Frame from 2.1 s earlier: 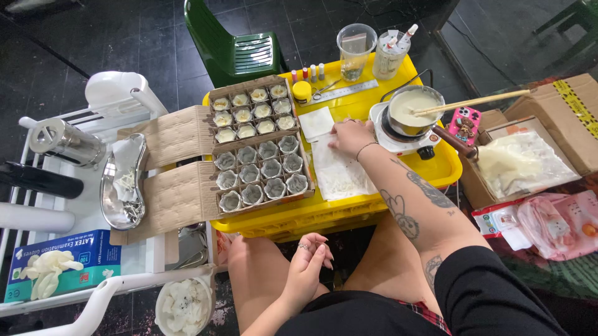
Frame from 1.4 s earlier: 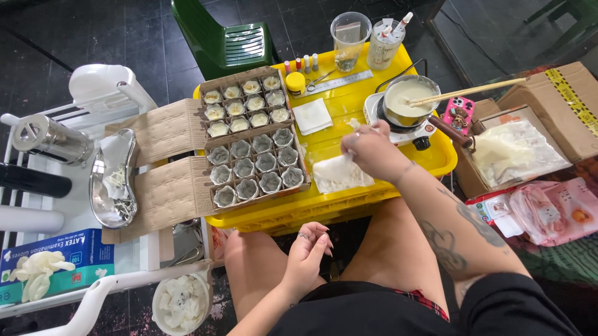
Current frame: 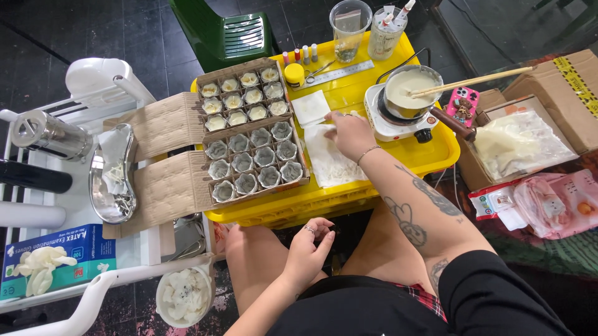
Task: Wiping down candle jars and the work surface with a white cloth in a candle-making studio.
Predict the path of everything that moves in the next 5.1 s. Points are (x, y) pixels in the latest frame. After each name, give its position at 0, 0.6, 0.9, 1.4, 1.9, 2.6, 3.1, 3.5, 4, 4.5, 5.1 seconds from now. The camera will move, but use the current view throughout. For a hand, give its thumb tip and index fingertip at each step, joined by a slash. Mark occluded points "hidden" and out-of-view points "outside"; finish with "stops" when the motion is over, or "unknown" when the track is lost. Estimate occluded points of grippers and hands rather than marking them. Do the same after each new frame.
wax-stained white paper towel: (334, 159) (337, 163) (338, 158) (331, 151) (330, 166) (328, 160) (341, 131) (328, 88) (316, 96) (337, 77) (281, 190)
left hand: (333, 235)/(332, 227) (334, 230)/(335, 222) (333, 225)/(334, 220) (326, 203)/(325, 178) (325, 192)/(322, 164) (321, 177)/(320, 165) (329, 171)/(327, 155) (333, 209)/(331, 186) (326, 222)/(330, 199) (323, 218)/(326, 197) (254, 208)/(274, 191)
right hand: (326, 133)/(328, 121) (341, 146)/(339, 140) (347, 140)/(343, 131) (350, 132)/(347, 122) (350, 162)/(340, 161) (342, 182)/(350, 162) (348, 147)/(345, 125) (336, 104)/(329, 88) (315, 114)/(308, 100) (342, 91)/(346, 79) (290, 190)/(280, 175)

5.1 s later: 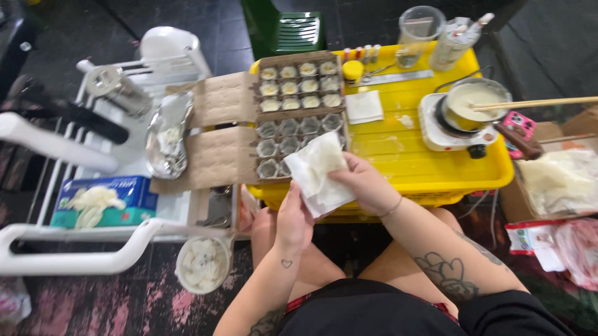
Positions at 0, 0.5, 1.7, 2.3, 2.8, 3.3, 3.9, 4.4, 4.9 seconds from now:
wax-stained white paper towel: (320, 173) (220, 282) (213, 264) hidden hidden hidden hidden hidden hidden
left hand: (293, 184)/(313, 173) (212, 297)/(224, 274) (228, 270)/(225, 265) (289, 245)/(286, 225) (467, 244)/(478, 236) (474, 248)/(484, 243) (469, 238)/(478, 233) (463, 237)/(470, 233) (469, 237)/(478, 232)
right hand: (329, 174)/(321, 159) (224, 274)/(208, 270) (234, 269)/(218, 267) (361, 242)/(352, 244) (536, 226)/(538, 226) (529, 223)/(536, 224) (526, 219)/(520, 221) (515, 221)/(516, 223) (536, 217)/(535, 220)

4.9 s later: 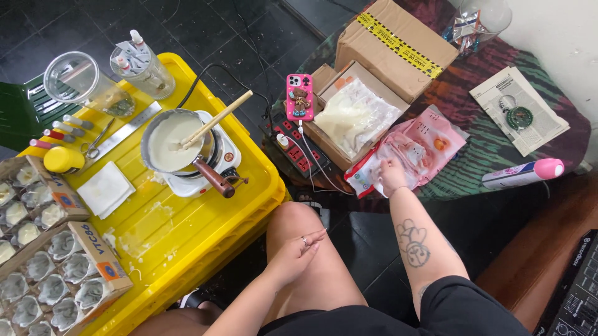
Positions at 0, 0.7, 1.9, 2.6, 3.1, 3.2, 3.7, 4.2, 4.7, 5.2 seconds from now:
white wet wipe: (381, 177) (302, 242) outside (212, 242) (167, 267) (161, 279) (157, 265) (35, 292) outside (78, 295)
folded white tissue: (106, 189) (106, 189) (106, 189) (106, 189) (106, 189) (106, 189) (106, 189) (106, 189) (120, 180) (134, 166)
left hand: (317, 247)/(325, 232) (301, 259)/(293, 247) outside outside (115, 312)/(101, 305) (118, 307)/(94, 292) (130, 264)/(150, 253) outside outside (61, 305)/(68, 279)
right hand: (380, 160)/(381, 161) (320, 238)/(311, 233) outside (213, 244)/(211, 226) (169, 245)/(154, 243) (162, 260)/(148, 259) (196, 251)/(198, 233) (149, 256)/(144, 241) (123, 213)/(118, 187) (149, 219)/(125, 201)

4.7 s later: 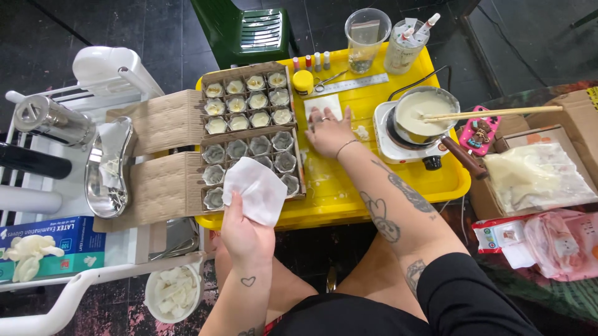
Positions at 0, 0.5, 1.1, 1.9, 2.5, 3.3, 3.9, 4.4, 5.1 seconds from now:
white wet wipe: (255, 189) (289, 172) (342, 125) (350, 128) (348, 130) (324, 113) (358, 122) (364, 124) (349, 136)
left hand: (234, 192)/(241, 171) (279, 171)/(286, 157) (362, 121)/(367, 108) (362, 136)/(365, 129) (358, 146)/(366, 128) (323, 115)/(327, 117) (361, 122)/(360, 121) (363, 123)/(364, 123) (344, 136)/(351, 134)
right hand: (309, 133)/(311, 112) (355, 146)/(351, 123) (430, 194)/(426, 184) (408, 203)/(409, 189) (406, 200)/(409, 188) (406, 200)/(407, 188) (405, 199)/(407, 189) (406, 200)/(406, 189) (407, 195)/(408, 185)

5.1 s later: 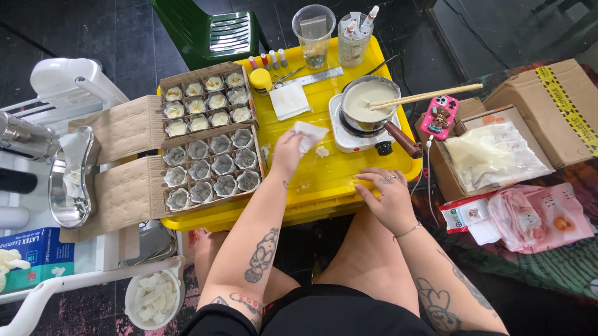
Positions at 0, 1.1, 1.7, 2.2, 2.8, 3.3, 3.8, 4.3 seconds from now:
white wet wipe: (308, 135) (270, 163) (270, 167) (275, 170) (301, 184) (318, 135) (286, 136) (278, 139)
left hand: (303, 135)/(311, 133) (250, 155)/(269, 142) (249, 158)/(266, 142) (256, 162)/(270, 144) (284, 170)/(300, 159) (311, 210)/(308, 190) (270, 218)/(272, 210) (266, 215)/(267, 206)
right hand: (358, 188)/(359, 178) (326, 154)/(335, 152) (318, 162)/(325, 162) (357, 100)/(364, 95) (313, 177)/(304, 171) (321, 130)/(320, 127) (277, 142)/(270, 129) (275, 156)/(268, 152)

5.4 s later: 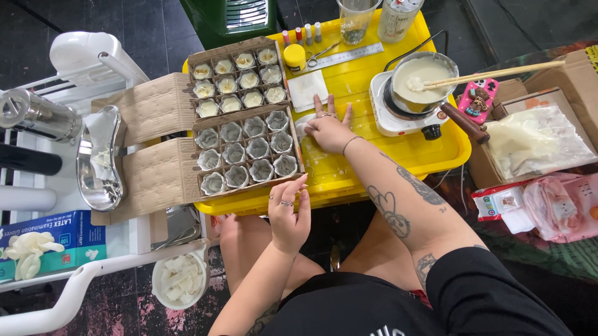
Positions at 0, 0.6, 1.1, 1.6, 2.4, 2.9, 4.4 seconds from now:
white wet wipe: (309, 124) (322, 119) (361, 129) (458, 60) (461, 67) (380, 117) (305, 130)
left hand: (303, 190)/(304, 177) (295, 186)/(295, 172) (318, 154)/(318, 138) (425, 95)/(455, 45) (407, 93)/(424, 54) (279, 134)/(279, 114) (271, 179)/(272, 165)
right hand: (307, 132)/(306, 135) (328, 115)/(325, 123) (378, 104)/(360, 102) (465, 34)/(463, 47) (473, 41)/(465, 56) (391, 98)/(384, 110) (305, 135)/(301, 113)

